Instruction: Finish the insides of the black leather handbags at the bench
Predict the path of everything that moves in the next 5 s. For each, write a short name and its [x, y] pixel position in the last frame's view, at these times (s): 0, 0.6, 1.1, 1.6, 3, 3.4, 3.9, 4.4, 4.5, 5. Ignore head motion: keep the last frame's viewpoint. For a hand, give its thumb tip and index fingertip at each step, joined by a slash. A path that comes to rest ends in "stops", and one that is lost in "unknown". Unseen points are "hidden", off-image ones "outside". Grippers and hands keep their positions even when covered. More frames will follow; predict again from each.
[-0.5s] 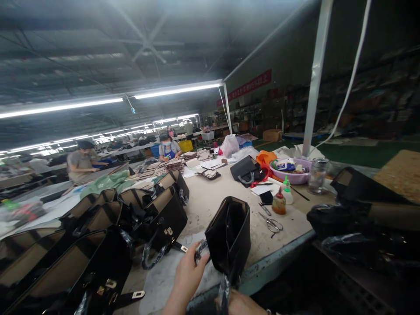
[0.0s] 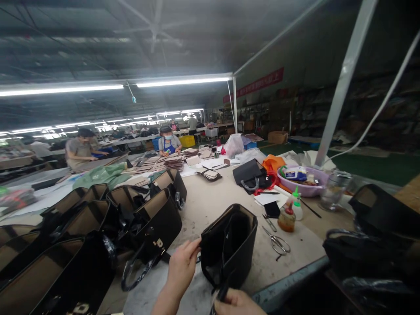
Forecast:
black leather handbag: [229, 249] [229, 237] [219, 225] [221, 230] [222, 230] [222, 230] [223, 229] stops
left hand: [197, 250]/[201, 242] [204, 243]/[202, 227] [205, 226]/[206, 219] [206, 229]/[207, 221] [208, 228]/[209, 222] [207, 226]/[209, 221] [208, 225]/[210, 222] [207, 224]/[209, 223] stops
right hand: [212, 305]/[202, 313] [232, 275]/[226, 279] [224, 211]/[219, 206] [213, 221]/[210, 218] [211, 219]/[211, 224] [212, 218]/[213, 224] [212, 218]/[213, 222] [221, 216]/[223, 219] stops

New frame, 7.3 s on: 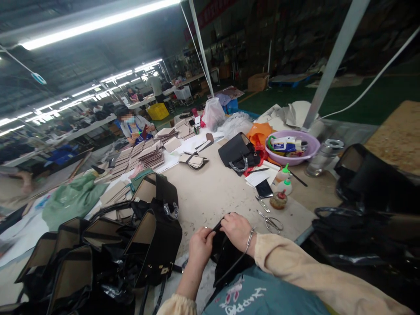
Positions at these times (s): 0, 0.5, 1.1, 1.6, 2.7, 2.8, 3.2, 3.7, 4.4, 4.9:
left hand: [213, 232]/[215, 234] [213, 232]/[214, 235] [215, 233]/[216, 234] [215, 227]/[218, 228] [221, 226]/[221, 224] [220, 223]/[222, 223] [220, 223]/[223, 224] [220, 223]/[223, 226] [224, 220]/[225, 223] [224, 220]/[225, 226]
right hand: [222, 228]/[224, 228] [222, 225]/[225, 224] [222, 224]/[225, 224] [226, 221]/[228, 221] [227, 218]/[228, 218] [227, 218]/[228, 219] [231, 217]/[232, 218] [231, 215]/[232, 217] [232, 215]/[233, 217] [234, 213]/[235, 214]

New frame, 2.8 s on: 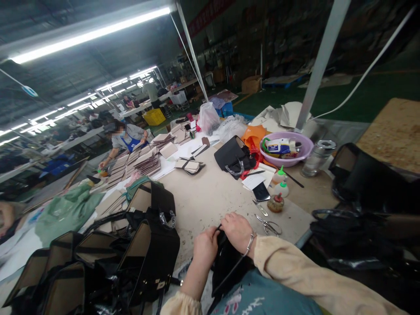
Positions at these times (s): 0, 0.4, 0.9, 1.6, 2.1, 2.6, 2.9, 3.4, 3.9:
left hand: [216, 232]/[218, 232] [216, 232]/[219, 233] [216, 232]/[219, 234] [219, 228]/[221, 231] [220, 228]/[222, 235] [221, 230]/[223, 236] [222, 225]/[224, 227] stops
right hand: [223, 227]/[224, 227] [226, 225]/[227, 226] [226, 223]/[228, 225] [228, 223]/[229, 225] [230, 221]/[231, 222] stops

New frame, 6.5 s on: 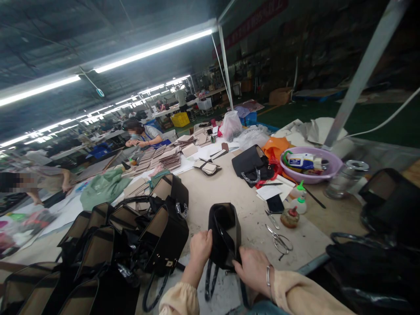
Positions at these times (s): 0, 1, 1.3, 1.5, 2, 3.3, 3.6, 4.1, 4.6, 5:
black leather handbag: [224, 237] [234, 229] [243, 249] [242, 246] [238, 236] stops
left hand: [210, 230]/[209, 241] [227, 236]/[234, 248] [247, 271]/[257, 300] [245, 258]/[247, 277] [240, 237]/[235, 237] [225, 224]/[226, 230] [225, 223]/[226, 229] [225, 223]/[226, 227] [226, 223]/[227, 226] [233, 224]/[231, 223]
right hand: [237, 259]/[241, 258] [253, 219]/[252, 220] [255, 222]/[252, 223] [255, 223]/[250, 223] [251, 222]/[248, 219] [246, 220]/[245, 221] [246, 218]/[248, 222] [246, 219]/[250, 222] [240, 220]/[240, 218] [241, 219]/[240, 217]

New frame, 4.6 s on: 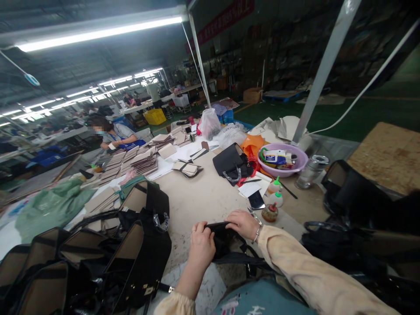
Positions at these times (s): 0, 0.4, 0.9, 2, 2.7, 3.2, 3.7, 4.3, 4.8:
left hand: [211, 233]/[212, 236] [219, 232]/[216, 231] [216, 226]/[216, 230] [216, 224]/[215, 230] [216, 224]/[214, 229] [217, 224]/[217, 226] [219, 222]/[218, 225] [215, 220]/[216, 221] [213, 219]/[214, 222]
right hand: [226, 226]/[225, 224] [226, 226]/[225, 223] [226, 225]/[224, 223] [225, 224]/[227, 225] [223, 224]/[229, 225] [226, 219]/[225, 220] [226, 217]/[226, 217] [226, 216]/[227, 218] [223, 218]/[221, 216]

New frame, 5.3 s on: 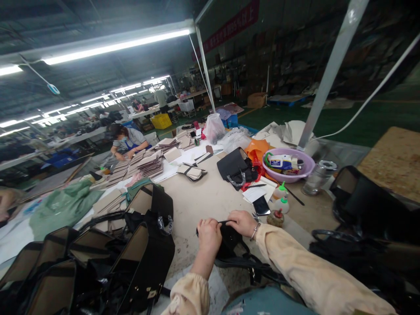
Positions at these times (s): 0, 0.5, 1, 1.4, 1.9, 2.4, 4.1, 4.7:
left hand: [218, 224]/[219, 228] [217, 225]/[219, 229] [211, 227]/[213, 230] [211, 225]/[211, 230] [211, 225]/[211, 230] [211, 225]/[211, 230] [211, 237]/[212, 238] unknown
right hand: [226, 223]/[229, 225] [222, 226]/[226, 227] [223, 223]/[227, 225] [223, 223]/[227, 225] [223, 223]/[228, 225] [217, 224]/[221, 226] unknown

